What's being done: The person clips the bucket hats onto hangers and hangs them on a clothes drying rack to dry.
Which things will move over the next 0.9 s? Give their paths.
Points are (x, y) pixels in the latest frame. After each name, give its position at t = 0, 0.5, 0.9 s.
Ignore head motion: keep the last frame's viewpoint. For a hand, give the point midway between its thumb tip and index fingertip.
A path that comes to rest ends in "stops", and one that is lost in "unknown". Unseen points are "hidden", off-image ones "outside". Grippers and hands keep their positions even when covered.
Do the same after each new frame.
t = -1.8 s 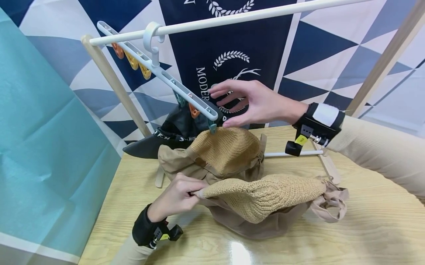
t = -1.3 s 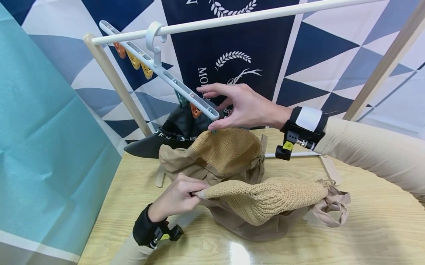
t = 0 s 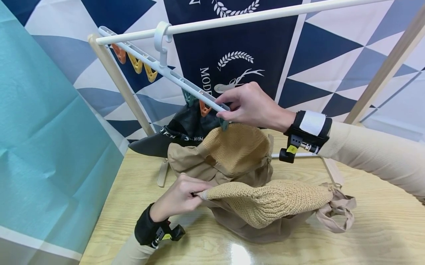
light blue hanger with colored clips: (164, 71) (178, 68) (193, 67)
right hand: (224, 111) (240, 109) (257, 107)

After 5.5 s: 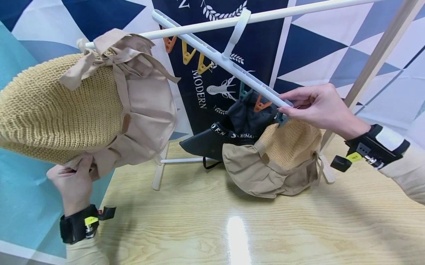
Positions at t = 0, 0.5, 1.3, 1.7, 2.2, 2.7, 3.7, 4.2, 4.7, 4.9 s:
tan woven bucket hat with fabric brim and bow: (93, 109) (97, 109) (133, 119) (146, 128) (154, 133) (158, 138) stops
light blue hanger with colored clips: (224, 62) (225, 61) (225, 62) (226, 62) (226, 62) (227, 62) (222, 67) (212, 69) (217, 68) (217, 68)
left hand: (89, 163) (87, 160) (107, 160) (117, 161) (122, 162) (129, 162) stops
right hand: (288, 105) (288, 106) (288, 106) (288, 106) (289, 107) (290, 108) (290, 111) (280, 114) stops

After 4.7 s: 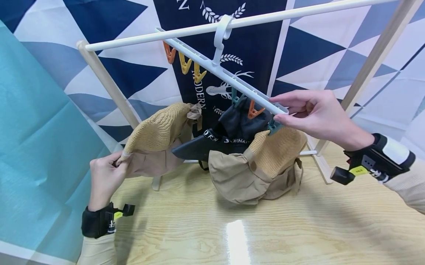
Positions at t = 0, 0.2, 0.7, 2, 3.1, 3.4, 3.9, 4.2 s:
tan woven bucket hat with fabric brim and bow: (158, 138) (158, 139) (158, 135) (184, 123) (187, 121) stops
left hand: (131, 163) (130, 164) (131, 160) (157, 134) (164, 131) stops
right hand: (281, 111) (280, 113) (275, 117) (275, 117) (294, 69) (290, 72) (275, 68) (268, 65)

